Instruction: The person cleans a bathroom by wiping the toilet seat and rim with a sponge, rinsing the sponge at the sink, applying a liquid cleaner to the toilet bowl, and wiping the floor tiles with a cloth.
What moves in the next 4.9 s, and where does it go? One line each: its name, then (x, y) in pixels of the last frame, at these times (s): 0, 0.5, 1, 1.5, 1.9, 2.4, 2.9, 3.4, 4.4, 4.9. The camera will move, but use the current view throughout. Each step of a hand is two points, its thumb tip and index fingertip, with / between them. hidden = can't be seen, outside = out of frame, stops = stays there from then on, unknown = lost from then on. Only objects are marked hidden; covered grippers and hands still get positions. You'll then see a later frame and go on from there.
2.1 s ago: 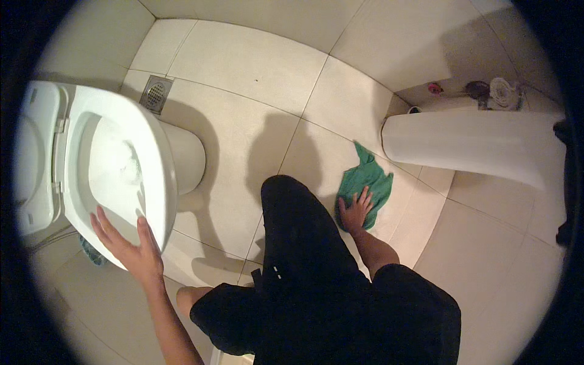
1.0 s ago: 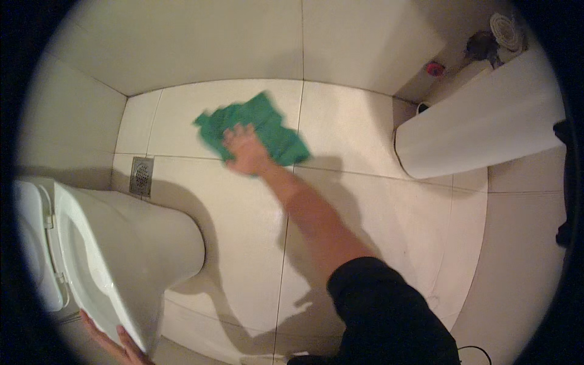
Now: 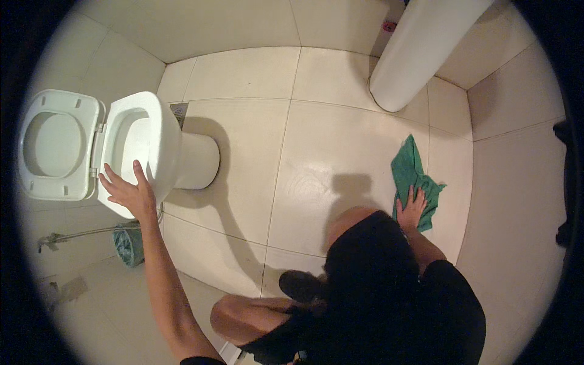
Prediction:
green cloth: (415, 185) (361, 153) (336, 137) (260, 94) (283, 219) (415, 165) (378, 163) (273, 193) (417, 118) (410, 92)
left hand: (134, 167)/(104, 169) (221, 319)/(198, 319) (219, 336)/(198, 340) (228, 351)/(209, 359) (230, 351)/(206, 356) (230, 307)/(201, 307) (227, 313)/(211, 312) (227, 326)/(210, 326) (252, 258)/(242, 242) (265, 254)/(251, 243)
right hand: (401, 199)/(416, 186) (331, 155)/(342, 140) (328, 147)/(330, 128) (243, 112)/(241, 99) (281, 223)/(266, 211) (406, 171)/(420, 163) (358, 175)/(357, 169) (278, 205)/(268, 192) (398, 112)/(402, 103) (397, 81)/(400, 72)

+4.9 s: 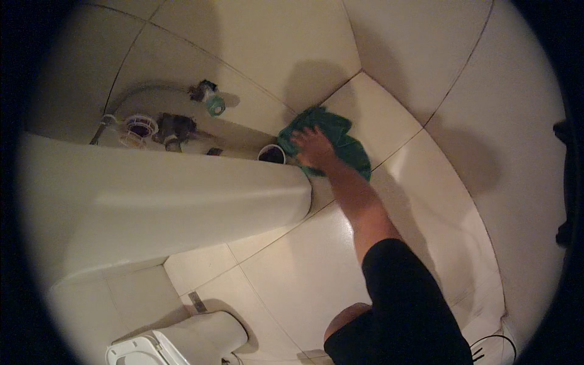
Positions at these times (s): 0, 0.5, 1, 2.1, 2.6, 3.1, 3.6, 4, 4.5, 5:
green cloth: (326, 142) (405, 140) (477, 276) hidden hidden hidden (54, 255) (57, 255) hidden hidden
right hand: (302, 151)/(297, 135) (406, 155)/(413, 132) (479, 273)/(490, 277) (518, 321)/(519, 317) unknown

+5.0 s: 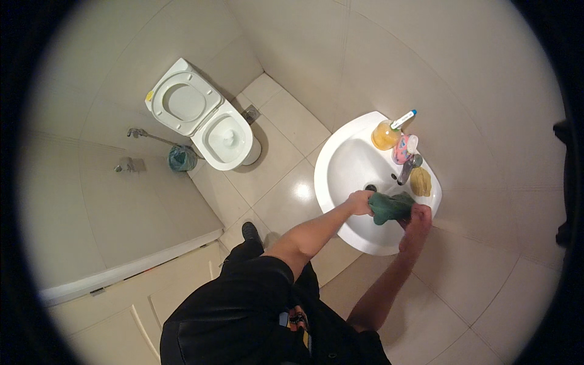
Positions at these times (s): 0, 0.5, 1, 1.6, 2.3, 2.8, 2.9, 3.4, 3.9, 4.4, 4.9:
green cloth: (391, 207) (382, 192) (375, 198) (371, 189) (373, 198) (376, 195) (378, 193) (375, 196) (369, 196) (370, 183) (372, 188)
left hand: (372, 214)/(377, 198) (384, 189)/(383, 187) (376, 182)/(376, 190) (369, 184)/(357, 167) (374, 188)/(375, 189) (372, 197)/(383, 183) (370, 197)/(378, 188) (373, 182)/(377, 186) (373, 181)/(372, 187) (368, 166)/(368, 170) (372, 183)/(374, 186)
right hand: (414, 205)/(412, 206) (377, 203)/(389, 191) (378, 188)/(377, 194) (375, 201)/(385, 198) (383, 184)/(386, 188) (378, 193)/(380, 185) (382, 195)/(385, 186) (377, 192)/(383, 191) (382, 189)/(389, 188) (374, 201)/(382, 196) (374, 186)/(377, 190)

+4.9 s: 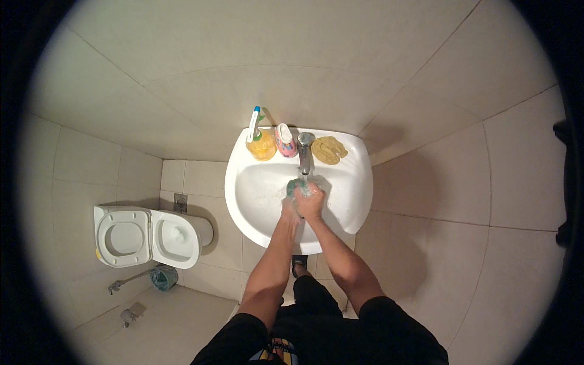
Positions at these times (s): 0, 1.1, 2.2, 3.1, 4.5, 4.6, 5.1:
green cloth: (297, 190) (309, 192) (303, 188) (303, 189) (344, 206) (351, 196) (302, 182)
left hand: (295, 185)/(301, 185) (296, 177)/(306, 184) (291, 172)/(297, 175) (305, 177)/(304, 184) (267, 204)/(262, 193) stops
right hand: (296, 189)/(302, 188) (316, 178)/(314, 176) (298, 170)/(295, 174) (317, 177)/(311, 177) (336, 220)/(334, 210) (347, 210)/(347, 200) (298, 192)/(297, 182)

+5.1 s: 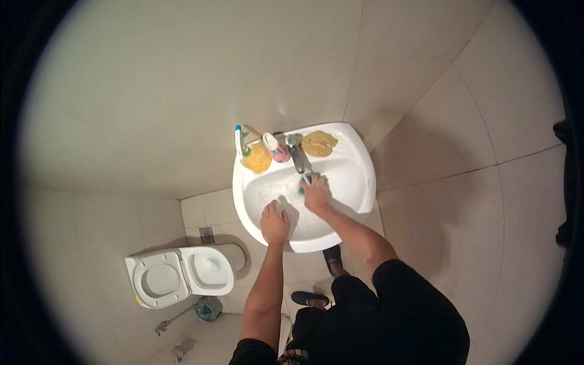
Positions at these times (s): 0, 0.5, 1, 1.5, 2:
green cloth: (308, 182) (316, 194) (306, 189) (292, 188) (301, 188)
left hand: (284, 211)/(274, 202) (305, 198)/(299, 186) (296, 194)/(290, 187) (297, 190)/(306, 187) (304, 197)/(300, 194)
right hand: (307, 193)/(304, 184) (322, 193)/(323, 189) (349, 214)/(354, 197) (293, 180)/(290, 179) (324, 154)/(318, 148)

